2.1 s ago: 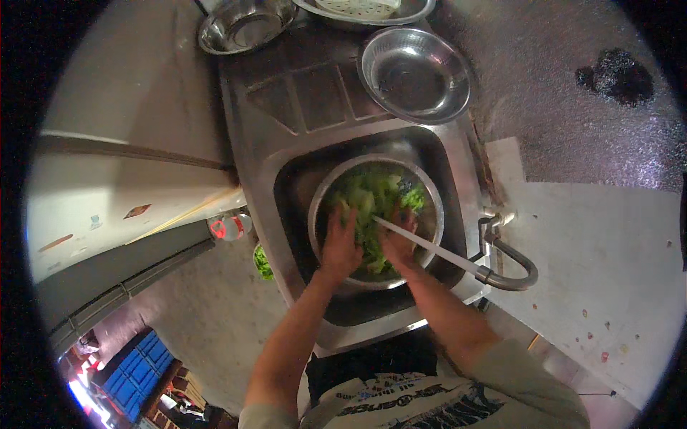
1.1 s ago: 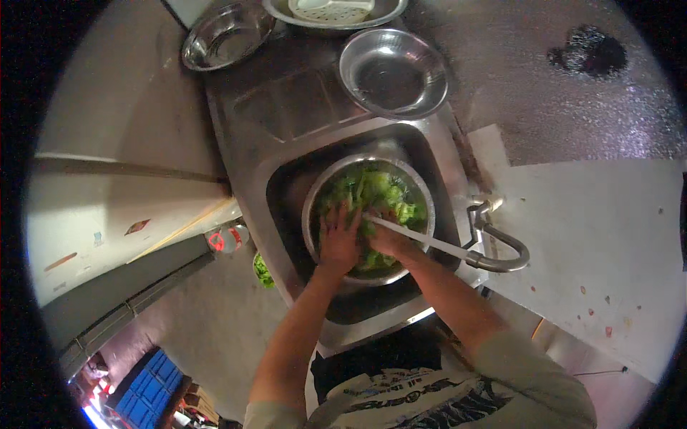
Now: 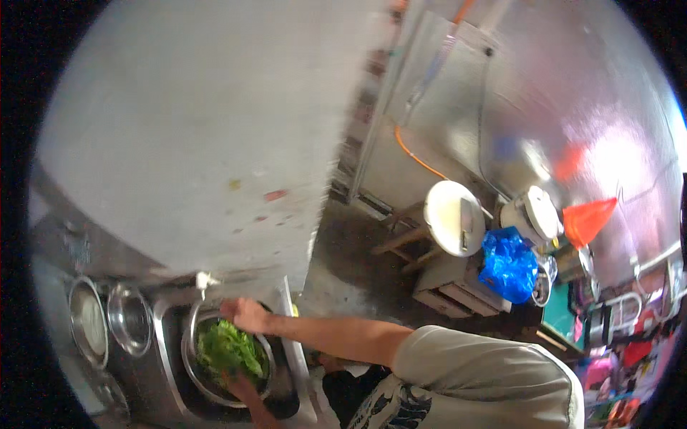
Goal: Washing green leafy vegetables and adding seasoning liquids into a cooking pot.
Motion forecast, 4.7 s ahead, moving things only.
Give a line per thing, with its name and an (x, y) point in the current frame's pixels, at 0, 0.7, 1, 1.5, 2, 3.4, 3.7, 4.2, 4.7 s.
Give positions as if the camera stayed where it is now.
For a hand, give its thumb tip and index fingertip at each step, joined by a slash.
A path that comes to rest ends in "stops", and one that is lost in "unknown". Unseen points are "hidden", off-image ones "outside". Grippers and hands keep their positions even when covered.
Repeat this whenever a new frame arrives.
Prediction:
blue plastic bag: (508, 264) (508, 264) (508, 264) (497, 266) (506, 265) (499, 275) hidden hidden hidden
left hand: (234, 367)/(220, 362) (329, 319)/(323, 305) (357, 300)/(355, 289) (368, 310)/(366, 300) (365, 318)/(363, 308) (261, 378)/(239, 381) (255, 357)/(227, 362) (247, 354)/(223, 353) (230, 325)/(221, 322)
right hand: (223, 311)/(226, 312) (446, 277)/(442, 274) (503, 249)/(508, 236) (498, 256)/(500, 252) (511, 251)/(509, 247) (360, 291)/(356, 294) (253, 272)/(253, 294) (235, 271)/(233, 290) (244, 293)/(246, 301)

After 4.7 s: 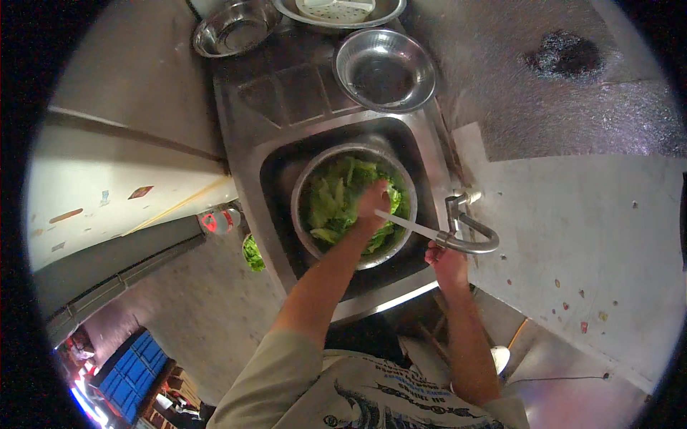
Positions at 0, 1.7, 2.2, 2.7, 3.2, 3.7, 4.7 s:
green leafy vegetables: (352, 201) (365, 198) (364, 197) (362, 197) (355, 199) (369, 200) (367, 204)
left hand: (388, 194)/(387, 181) (343, 227)/(353, 195) (350, 233)/(351, 200) (355, 232)/(356, 211) (384, 199)/(383, 202) (378, 236)/(375, 228) (202, 277)/(190, 269)
right hand: (454, 233)/(439, 230) (378, 193)/(371, 186) (369, 228)/(366, 202) (370, 196)/(366, 190) (428, 242)/(419, 236) (472, 237)/(464, 230) (394, 262)/(386, 255)

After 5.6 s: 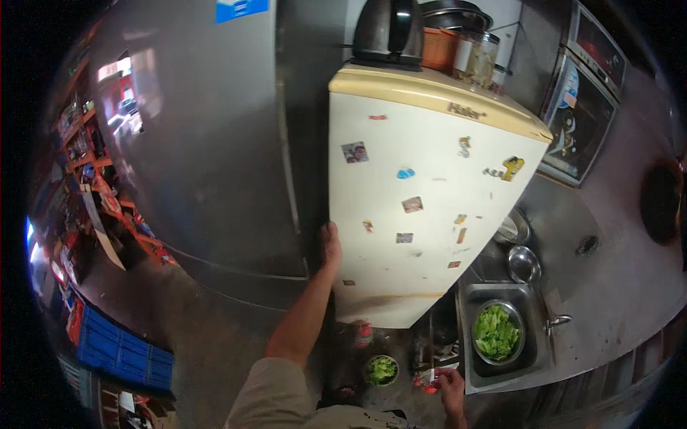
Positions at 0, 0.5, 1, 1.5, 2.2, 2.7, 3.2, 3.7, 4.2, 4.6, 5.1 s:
cream fridge door with stickers: (421, 195) (498, 261) (553, 283) (565, 317) (503, 298) (447, 243) hidden hidden hidden hidden hidden
clear glass bottle of golden oil: hidden hidden (403, 187) (402, 189) (405, 259) (465, 368) outside outside outside hidden hidden
yellow bottle cap: hidden hidden (410, 158) (408, 162) (403, 225) (486, 341) outside outside hidden hidden hidden
left hand: (327, 221)/(327, 219) (336, 331)/(345, 329) (387, 291)/(386, 288) (417, 175)/(403, 168) (427, 214)/(426, 201) (426, 386)/(424, 369) outside outside outside unknown
right hand: (440, 372)/(439, 368) (411, 375)/(411, 373) (478, 392)/(473, 391) (474, 407)/(480, 405) (447, 397)/(458, 395) (420, 409)/(421, 400) outside unknown

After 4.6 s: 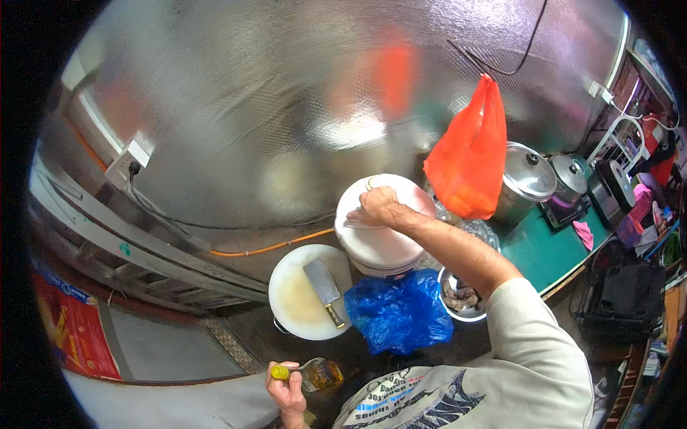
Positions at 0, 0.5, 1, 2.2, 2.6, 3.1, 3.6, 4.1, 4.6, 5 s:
clear glass bottle of golden oil: (319, 374) (340, 350) (349, 342) (393, 321) (407, 338) (424, 339) (427, 334) (456, 269) (435, 246) (427, 253)
yellow bottle cap: (279, 373) (307, 344) (317, 332) (388, 295) (376, 299) (393, 302) (367, 291) (343, 313) (336, 306) (336, 303)
white rice cooker lid: (384, 220) (421, 179) (460, 171) stops
left hand: (296, 369)/(294, 367) (322, 346)/(318, 341) (334, 335)/(328, 330) (388, 309)/(393, 284) (393, 316)/(396, 294) (399, 317)/(403, 300) (373, 289)/(367, 297) (350, 311)/(345, 316) (343, 306)/(338, 312) (341, 303)/(337, 309)
right hand: (349, 214)/(370, 204) (434, 139)/(429, 159) (504, 124)/(480, 130) (381, 344)/(411, 304) (391, 356)/(418, 319) (408, 358)/(434, 322) (418, 355)/(440, 316) (460, 299)/(473, 253) (448, 274)/(451, 229) (412, 279)/(441, 240)

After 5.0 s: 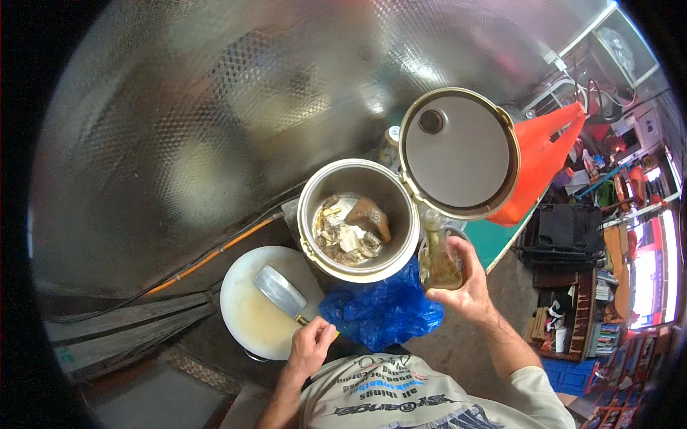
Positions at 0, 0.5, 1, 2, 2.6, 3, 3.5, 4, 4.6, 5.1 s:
clear glass bottle of golden oil: (439, 260) (405, 308) (389, 347) (441, 226) (415, 190) (423, 207) (415, 222) (426, 262) outside outside
yellow bottle cap: (335, 335) (323, 326) (349, 397) (346, 391) (326, 397) (325, 397) (338, 394) (335, 409) outside outside
left hand: (333, 325)/(329, 331) (319, 326)/(320, 317) (337, 397)/(338, 389) (338, 389)/(339, 385) (318, 394)/(320, 391) (317, 395)/(318, 391) (330, 393)/(329, 390) (334, 413)/(322, 406) outside outside
right hand: (428, 293)/(447, 238) (402, 335)/(409, 281) (402, 355)/(385, 325) (456, 245)/(461, 208) (433, 204)/(436, 172) (430, 225)/(433, 184) (419, 244)/(415, 192) (431, 295)/(413, 234) outside outside

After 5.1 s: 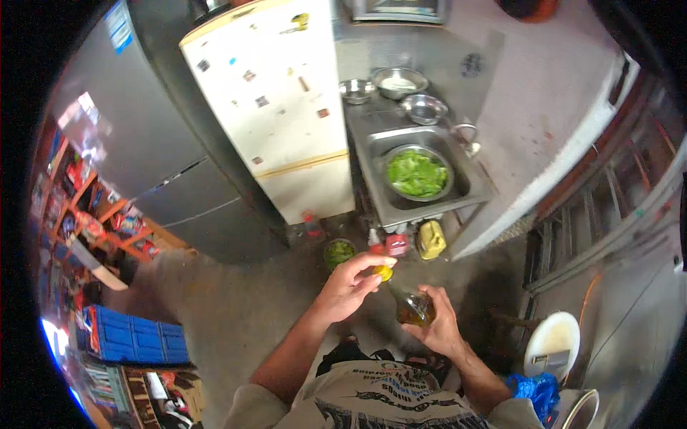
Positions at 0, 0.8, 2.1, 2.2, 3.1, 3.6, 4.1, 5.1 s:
cream fridge door with stickers: (268, 86) (268, 86) (283, 86) (288, 91) (376, 88) stops
clear glass bottle of golden oil: (411, 305) (273, 217) (263, 208) (240, 207) (271, 94) (279, 85) stops
yellow bottle cap: (383, 272) (212, 166) (243, 180) (245, 162) (267, 67) stops
dark sauce bottle with yellow label: hidden hidden hidden hidden (310, 130) (310, 130) (310, 130) (283, 125)
left hand: (380, 275)/(390, 260) (251, 196)/(250, 183) (222, 124)/(212, 120) (222, 145)/(213, 130) (234, 188)/(238, 192) (215, 245)/(217, 239) (269, 154)/(273, 151) (283, 123)/(283, 117)
right hand: (405, 325)/(422, 285) (290, 246)/(288, 208) (275, 229)/(291, 213) (249, 227)/(266, 211) (269, 104)/(288, 96) (277, 94)/(293, 85) (303, 242)/(304, 239) (296, 204)/(307, 192)

